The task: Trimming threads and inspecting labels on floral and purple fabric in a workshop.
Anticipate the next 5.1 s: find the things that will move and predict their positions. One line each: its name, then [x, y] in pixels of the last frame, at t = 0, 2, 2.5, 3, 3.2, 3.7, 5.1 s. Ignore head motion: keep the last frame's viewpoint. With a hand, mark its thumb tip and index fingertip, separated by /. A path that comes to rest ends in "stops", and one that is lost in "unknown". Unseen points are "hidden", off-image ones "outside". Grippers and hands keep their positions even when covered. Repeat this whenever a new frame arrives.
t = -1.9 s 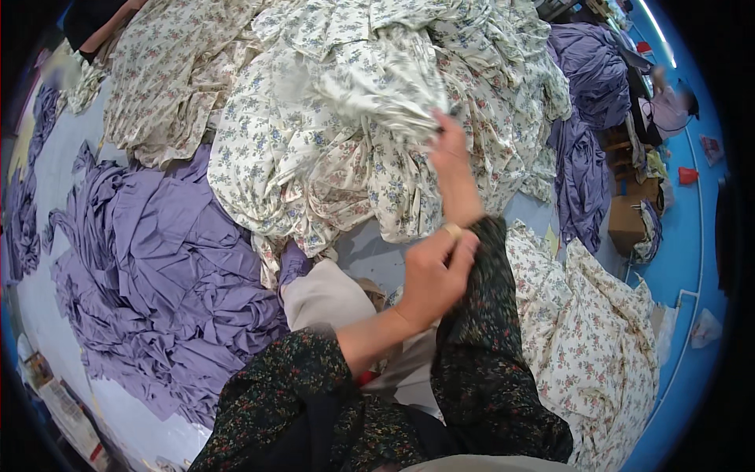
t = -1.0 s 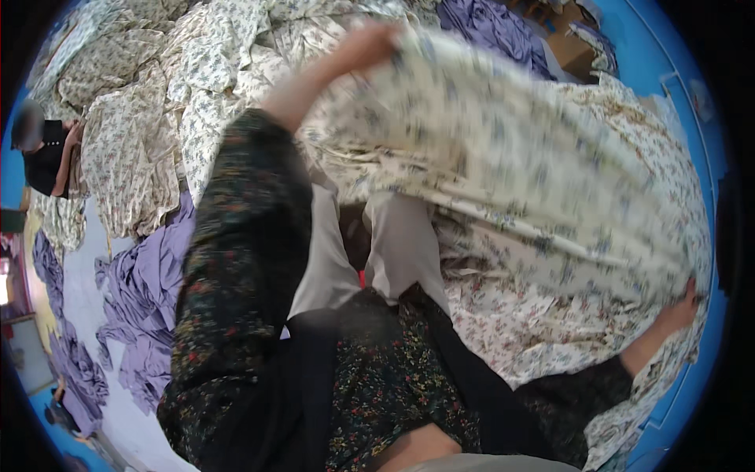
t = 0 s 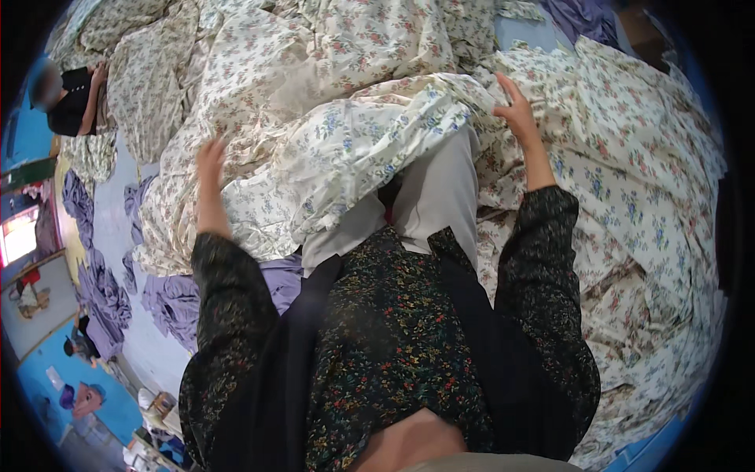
small black thread snips: [510, 99] hidden hidden hidden [610, 104] [539, 139] [479, 201]
cream floral fabric cover with ties: [313, 147] [357, 123] [366, 75] [369, 47] [352, 108] [341, 143] [326, 150]
left hand: [222, 146]/[222, 139] [357, 186]/[365, 188] [465, 87]/[474, 88] [117, 93]/[118, 84] [319, 218]/[307, 213] [369, 234]/[361, 234] [419, 184]/[421, 180]

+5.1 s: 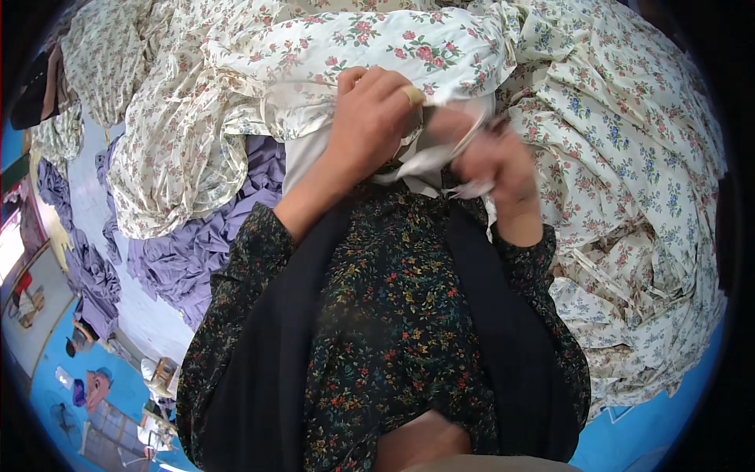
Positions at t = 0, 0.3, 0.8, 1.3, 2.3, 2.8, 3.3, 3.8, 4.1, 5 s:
small black thread snips: [495, 125] [474, 116] [438, 102] [440, 104] [474, 130] [482, 152] [461, 116] [468, 120] stops
cream floral fabric cover with ties: [289, 71] [285, 65] [276, 66] [277, 63] [301, 59] [299, 55] [297, 60] [288, 61] [284, 60] [296, 57]
left hand: [414, 101]/[417, 96] [410, 93]/[410, 95] [405, 88]/[410, 92] [407, 90]/[412, 93] [436, 114]/[444, 130] [414, 82]/[415, 39] [426, 104]/[424, 84] [428, 114]/[424, 110] [391, 58]/[398, 36] [436, 123]/[436, 132]
right hand: [498, 127]/[478, 109] [489, 86]/[474, 80] [428, 102]/[445, 93] [432, 103]/[446, 99] [452, 136]/[445, 130] [461, 154]/[457, 151] [462, 126]/[460, 123] [449, 114]/[456, 104] [452, 131]/[441, 128] [455, 117]/[452, 116]

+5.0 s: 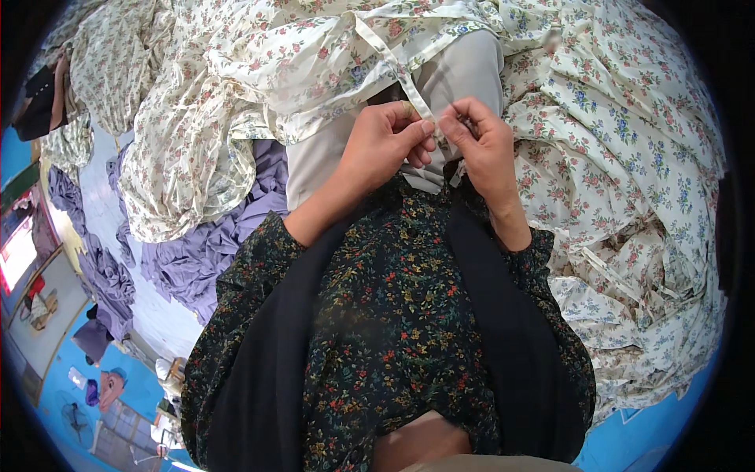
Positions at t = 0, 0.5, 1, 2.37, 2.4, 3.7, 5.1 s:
small black thread snips: [464, 120] [452, 125] [453, 127] [444, 110] [446, 107] [425, 106] [453, 125]
left hand: [432, 123]/[434, 133] [432, 118]/[436, 129] [435, 124]/[439, 133] [396, 96]/[406, 105] [395, 97]/[404, 105] [397, 102]/[406, 108] [425, 114]/[429, 122]
right hand: [451, 116]/[449, 116] [451, 131]/[456, 124] [453, 132]/[455, 127] [436, 118]/[436, 117] [439, 115]/[442, 112] [428, 111]/[439, 104] [448, 125]/[456, 113]

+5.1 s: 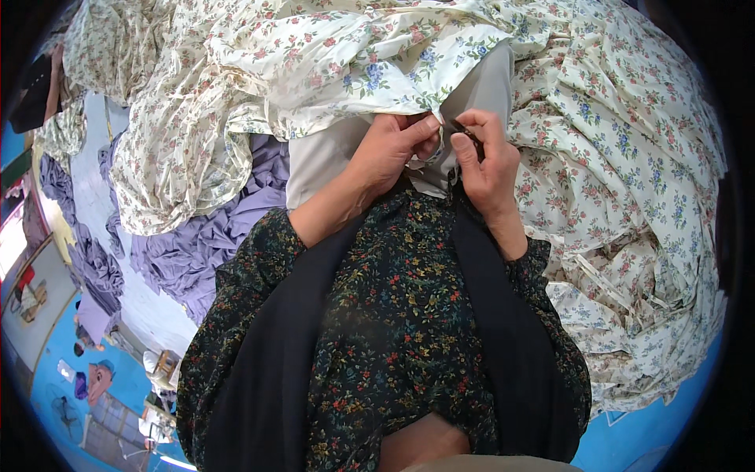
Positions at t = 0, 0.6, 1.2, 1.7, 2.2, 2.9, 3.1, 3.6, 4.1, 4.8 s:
small black thread snips: [465, 132] [457, 136] [453, 105] [449, 105] [451, 111] [475, 114] [477, 118] [458, 115] [485, 117] [472, 90]
left hand: [437, 119]/[439, 127] [421, 118]/[425, 130] [403, 107]/[412, 110] [405, 106]/[414, 108] [405, 103]/[416, 105] [430, 119]/[432, 121] [443, 121]/[447, 122] [432, 123]/[434, 123] [434, 126]/[434, 126] [400, 77]/[402, 79]
right hand: [459, 132]/[468, 121] [440, 140]/[440, 143] [436, 98]/[438, 92] [441, 109]/[456, 100] [449, 114]/[461, 106] [456, 122]/[455, 120] [460, 125]/[455, 124] [453, 115]/[467, 111] [458, 109]/[473, 111] [478, 94]/[473, 91]

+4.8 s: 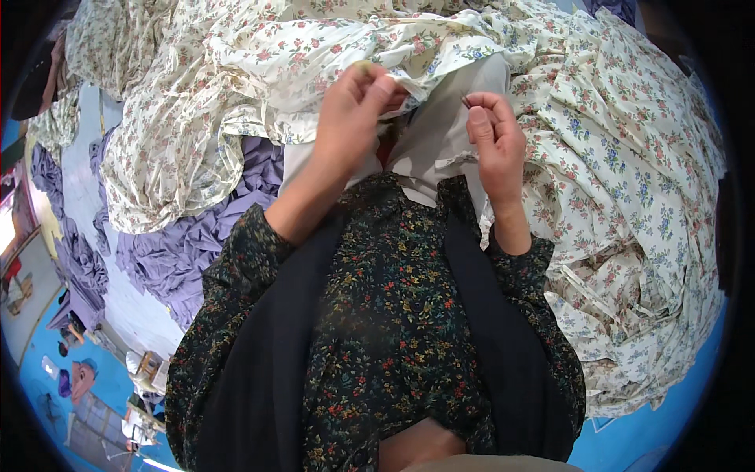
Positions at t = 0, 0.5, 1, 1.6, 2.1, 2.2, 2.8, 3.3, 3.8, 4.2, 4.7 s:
small black thread snips: [468, 105] [437, 109] [426, 118] [439, 109] [513, 87] [517, 58] [488, 137] [481, 180] [487, 180] [468, 158] [460, 162]
cream floral fabric cover with ties: [289, 68] [277, 71] [279, 72] [280, 70] [282, 68] [287, 64] [294, 70] [302, 81] [310, 80] stops
left hand: [401, 89]/[402, 91] [385, 76]/[388, 82] [388, 79]/[391, 82] unknown
right hand: [474, 109]/[469, 106] [433, 112]/[447, 104] [432, 119]/[444, 108] [434, 112]/[445, 102] [488, 75]/[492, 58] [494, 51]/[492, 27] [474, 133]/[464, 135] [460, 184]/[452, 179] [472, 190]/[458, 195] [453, 155]/[452, 151] [464, 165]/[462, 162]

